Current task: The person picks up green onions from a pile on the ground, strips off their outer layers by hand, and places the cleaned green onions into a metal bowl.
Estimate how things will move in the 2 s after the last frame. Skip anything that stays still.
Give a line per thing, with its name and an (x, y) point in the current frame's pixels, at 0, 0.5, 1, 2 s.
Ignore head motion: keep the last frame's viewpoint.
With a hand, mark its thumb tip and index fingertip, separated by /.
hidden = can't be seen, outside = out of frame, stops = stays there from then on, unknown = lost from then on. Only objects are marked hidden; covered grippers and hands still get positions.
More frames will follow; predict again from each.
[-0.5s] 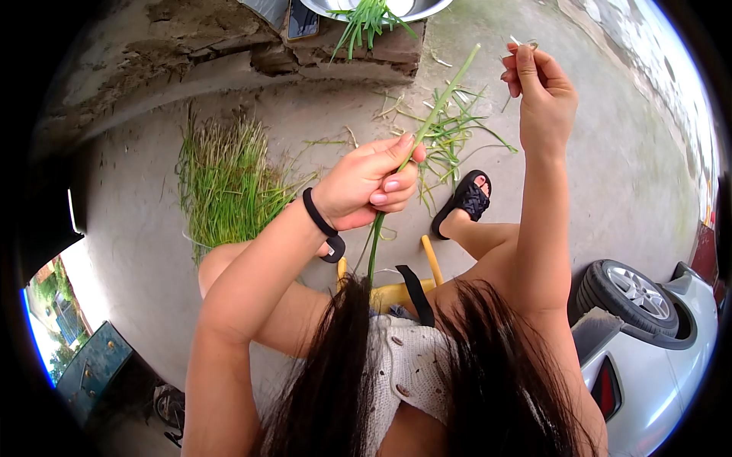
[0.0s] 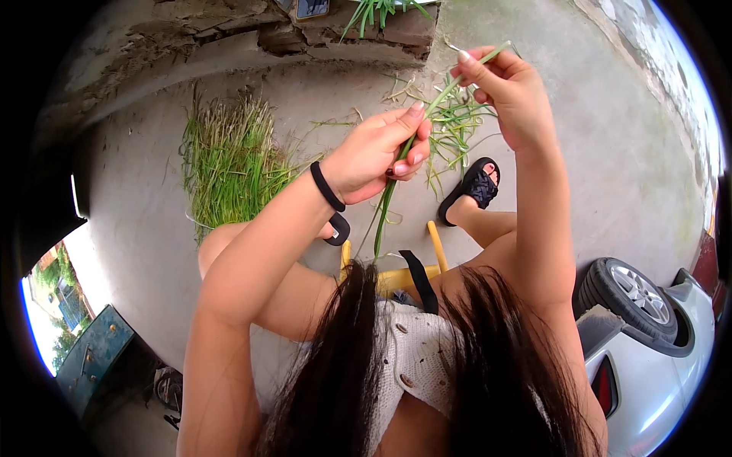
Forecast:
long green onion: (412, 139) (338, 114) (305, 108) (287, 90)
thin strip of onion peel: (512, 50) (500, 76) stops
left hand: (417, 103)/(425, 134) (299, 42)/(312, 47) (237, 34)/(247, 35) (202, 43)/(217, 39)
right hand: (462, 58)/(463, 60) (422, 107)/(417, 95) (370, 148)/(351, 159) (408, 142)/(405, 156)

